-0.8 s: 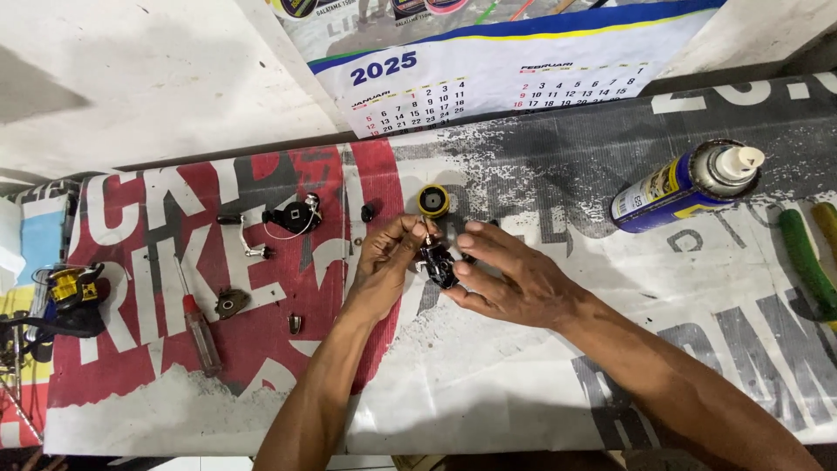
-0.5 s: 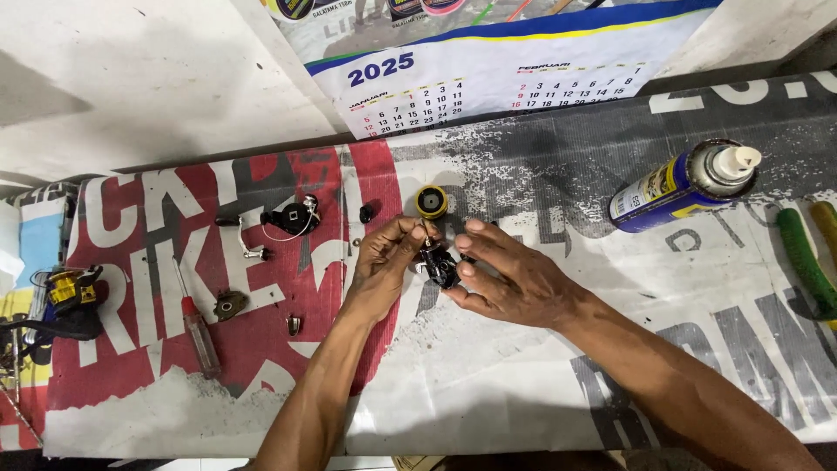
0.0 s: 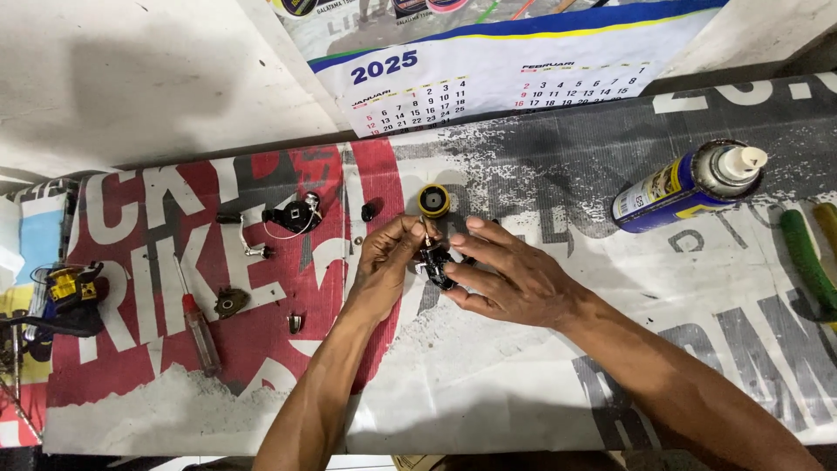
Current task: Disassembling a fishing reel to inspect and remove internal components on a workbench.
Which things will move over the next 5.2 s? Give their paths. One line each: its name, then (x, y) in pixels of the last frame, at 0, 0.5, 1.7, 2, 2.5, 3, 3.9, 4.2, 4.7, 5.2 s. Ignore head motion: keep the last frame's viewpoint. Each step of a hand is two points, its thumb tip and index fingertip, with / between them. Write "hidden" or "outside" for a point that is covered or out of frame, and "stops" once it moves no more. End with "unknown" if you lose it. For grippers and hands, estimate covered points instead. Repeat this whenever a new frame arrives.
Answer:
black fishing reel body with metal shaft: (437, 263) (433, 261) (441, 239) (446, 237) (449, 236) (449, 234) (446, 235) (451, 226) (443, 224) (442, 229)
left hand: (420, 226)/(434, 235) (420, 223)/(435, 225) (438, 262)/(426, 202) (438, 272)/(427, 208) (438, 269)/(424, 199) (442, 260)/(433, 212) (437, 257)/(435, 211) (442, 252)/(426, 201) (431, 246)/(426, 202) (422, 231)/(432, 201)
right hand: (448, 289)/(442, 271) (449, 283)/(445, 274) (458, 261)/(450, 255) (463, 256)/(454, 252) (468, 264)/(459, 252) (463, 261)/(465, 243) (460, 270)/(454, 259) (468, 253)/(470, 233) (467, 258)/(475, 224) (491, 225)/(491, 193)

